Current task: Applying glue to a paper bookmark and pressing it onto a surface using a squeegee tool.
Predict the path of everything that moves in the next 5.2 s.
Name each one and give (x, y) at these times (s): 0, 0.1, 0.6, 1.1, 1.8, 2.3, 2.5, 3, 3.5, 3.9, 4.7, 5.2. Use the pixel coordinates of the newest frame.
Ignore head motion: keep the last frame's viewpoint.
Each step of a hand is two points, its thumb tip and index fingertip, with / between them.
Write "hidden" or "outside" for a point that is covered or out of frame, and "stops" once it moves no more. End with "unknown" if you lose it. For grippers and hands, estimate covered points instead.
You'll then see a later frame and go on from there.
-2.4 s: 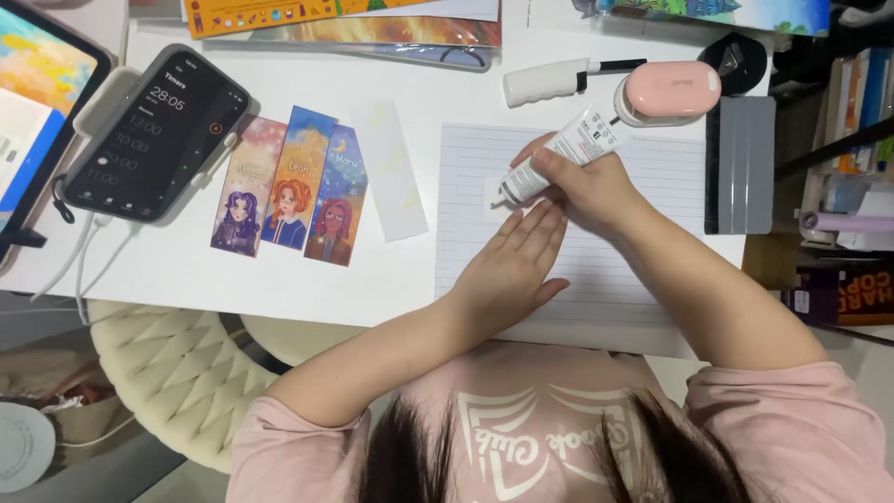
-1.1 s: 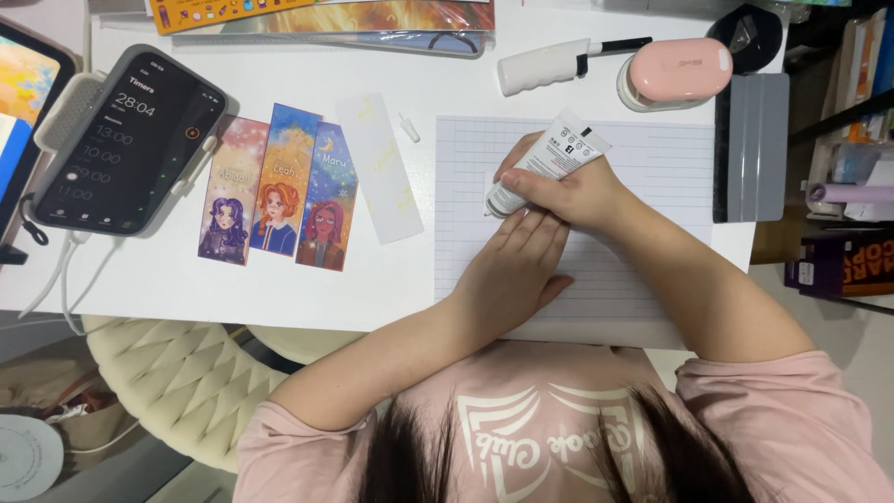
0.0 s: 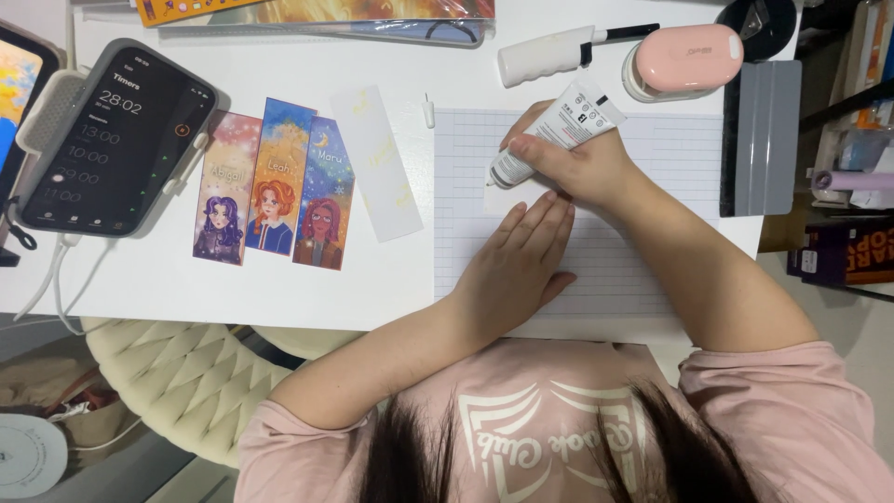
white glue tube: (559, 130) (557, 129) (564, 121) (566, 119) (586, 127) (616, 124) (631, 126) (674, 134) (708, 141) (726, 145) (716, 172) (724, 157)
right hand: (511, 142)/(505, 148) (513, 139)/(507, 144) (518, 126)/(513, 133) (518, 127)/(514, 132) (538, 127)/(540, 132) (567, 127)/(565, 134) (581, 129)/(578, 136) (622, 135)/(617, 137) (659, 139)/(652, 143) (678, 139)/(668, 148) (660, 174)/(647, 182) (669, 153)/(657, 164)

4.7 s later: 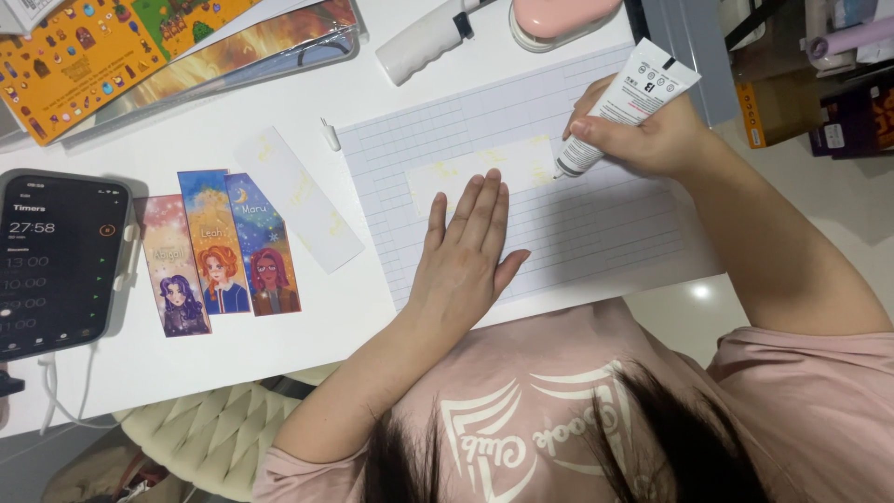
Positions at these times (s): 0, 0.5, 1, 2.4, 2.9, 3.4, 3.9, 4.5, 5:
white glue tube: (627, 103) (631, 85) (636, 68) (642, 77) (514, 183) (496, 188) (508, 176) (543, 146) (575, 122)
left hand: (527, 248)/(504, 186) (527, 248)/(504, 188) (527, 250)/(505, 188) (463, 196)/(410, 82) (455, 206)/(410, 74) (444, 200)/(415, 91) (446, 203)/(419, 99) (448, 201)/(423, 95) (449, 200)/(419, 86)
right hand: (571, 124)/(564, 134) (574, 99)/(570, 112) (584, 75)/(575, 93) (596, 80)/(579, 98) (468, 205)/(465, 212) (450, 212)/(450, 213) (464, 197)/(465, 201) (493, 165)/(517, 168) (522, 136)/(535, 154)

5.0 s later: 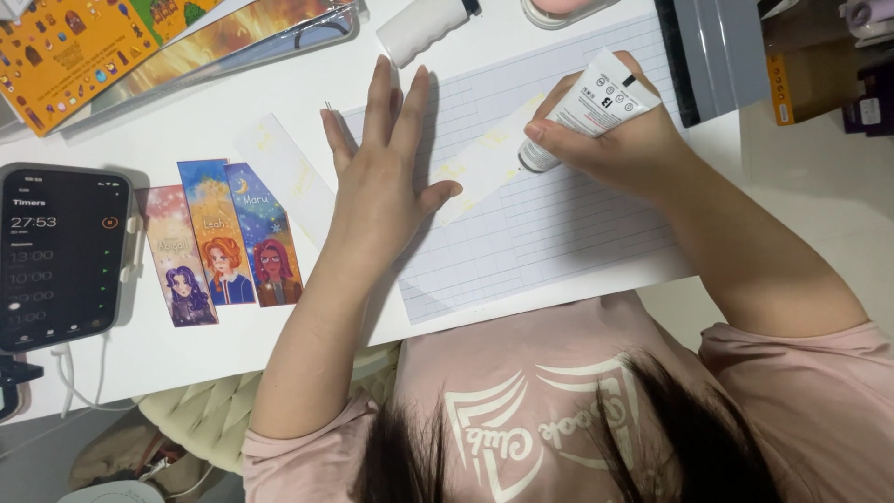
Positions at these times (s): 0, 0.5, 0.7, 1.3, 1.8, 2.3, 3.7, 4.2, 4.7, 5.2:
white glue tube: (588, 110) (620, 84) (632, 76) (703, 29) (682, 11) (691, 21) (625, 73) (627, 75) (666, 75) (656, 83)
small white glue cap: hidden hidden hidden hidden hidden hidden (494, 183) (492, 180) (493, 152) (508, 165)
left hand: (454, 192)/(421, 71) (453, 190)/(423, 71) (453, 190)/(423, 71) (451, 197)/(433, 80) (418, 87)/(405, 6) (344, 139)/(316, 128) (478, 188)/(483, 182) (477, 187)/(482, 180) (486, 167)/(482, 147) (500, 178)/(495, 165)
right hand: (531, 126)/(545, 144) (560, 97)/(566, 114) (571, 83)/(579, 94) (642, 33)/(625, 50) outside/(621, 1) (695, 25)/(640, 2) (564, 143)/(562, 108) (567, 142)/(566, 106) (608, 137)/(586, 73) (611, 144)/(582, 82)

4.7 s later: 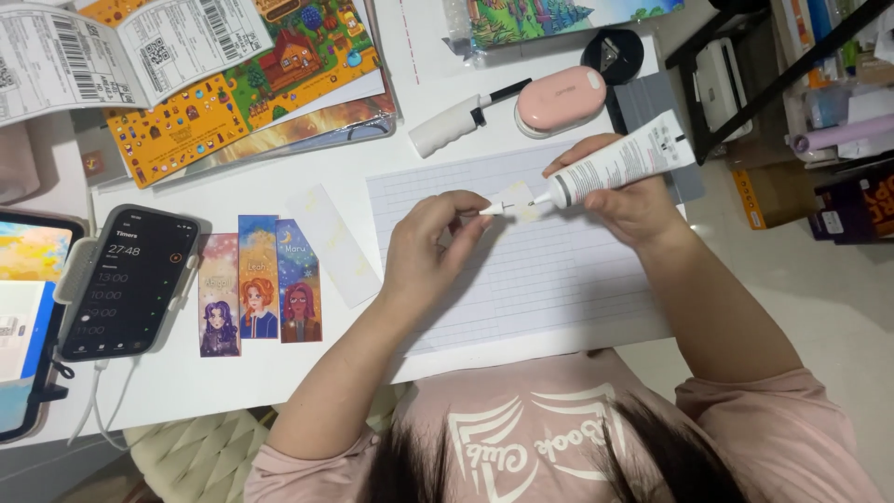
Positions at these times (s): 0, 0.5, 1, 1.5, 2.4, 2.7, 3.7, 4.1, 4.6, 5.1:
white glue tube: (617, 163) (611, 168) (611, 170) (612, 185) (417, 150) (294, 116) (241, 130) (384, 160) (411, 168) (395, 168)
small white glue cap: (493, 210) (504, 219) (503, 219) (505, 219) hidden hidden hidden hidden hidden (337, 171)
pink bookmark with green panel and white back: (332, 245) (332, 245) (332, 245) (332, 245) hidden hidden (332, 266) (375, 285) (505, 270) (484, 282)
left hand: (487, 220)/(484, 206) (497, 228)/(494, 218) (497, 227)/(494, 216) (491, 227)/(491, 220) (380, 196)/(375, 159) (294, 176)/(247, 133) (226, 185)/(182, 147) (355, 203)/(344, 164) (390, 197)/(380, 142) (500, 300)/(514, 238)
right hand: (579, 203)/(563, 160) (580, 208)/(560, 166) (580, 211)/(561, 168) (561, 230)/(556, 180) (447, 250)/(441, 205) (336, 318)/(334, 234) (313, 216)/(263, 198) (505, 223)/(508, 235) (554, 191)/(552, 191) (501, 250)/(500, 153)

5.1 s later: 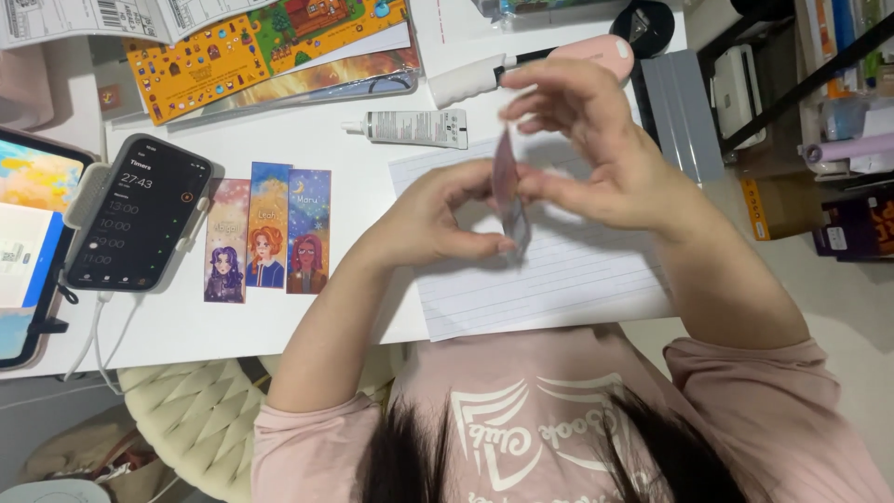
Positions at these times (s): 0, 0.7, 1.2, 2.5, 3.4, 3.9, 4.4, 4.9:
pink bookmark with blonde girl and white back: hidden hidden hidden hidden (505, 190) (517, 140) (487, 135) (525, 160)
pink bookmark with green panel and white back: (508, 193) (510, 194) (495, 198) (502, 177) (505, 188) (517, 149) hidden hidden
left hand: (512, 246)/(532, 185) (466, 276)/(423, 153) (453, 270)/(428, 156) (464, 233)/(451, 170) (451, 215)/(444, 184) (443, 201)/(402, 162) (491, 162)/(483, 153) (516, 179)/(516, 180)
right hand: (520, 190)/(529, 82) (555, 210)/(524, 161) (541, 210)/(507, 170) (549, 196)/(574, 125) (550, 190)/(542, 177) (568, 166)/(574, 181) (513, 244)/(527, 186) (537, 159)/(536, 141)

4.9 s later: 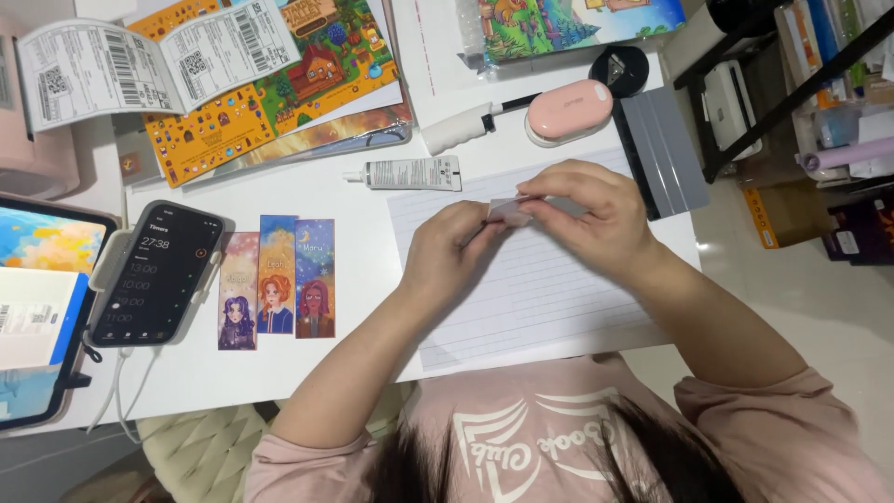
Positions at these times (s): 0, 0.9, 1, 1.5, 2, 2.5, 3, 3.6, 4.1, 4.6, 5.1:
pink bookmark with blonde girl and white back: (508, 211) (548, 163) (550, 160) (556, 160) (552, 178) (545, 188) (543, 191) (535, 186) (536, 186) (525, 195) (536, 200)
left hand: (506, 221)/(506, 221) (498, 225)/(482, 197) (504, 229)/(484, 196) (498, 224)/(484, 203) (490, 225)/(479, 204) (480, 225)/(465, 201) (477, 226)/(462, 214) (465, 215)/(452, 207) (463, 216)/(452, 207) (455, 217)/(445, 194) (464, 220)/(463, 211)
right hand: (522, 204)/(520, 189) (536, 171)/(549, 160) (539, 168)/(552, 159) (543, 168)/(555, 157) (582, 153)/(591, 137) (600, 150)/(607, 146) (601, 149)/(609, 145) (598, 144)/(603, 142) (596, 146)/(604, 140) (581, 161)/(583, 150) (586, 164)/(585, 160)

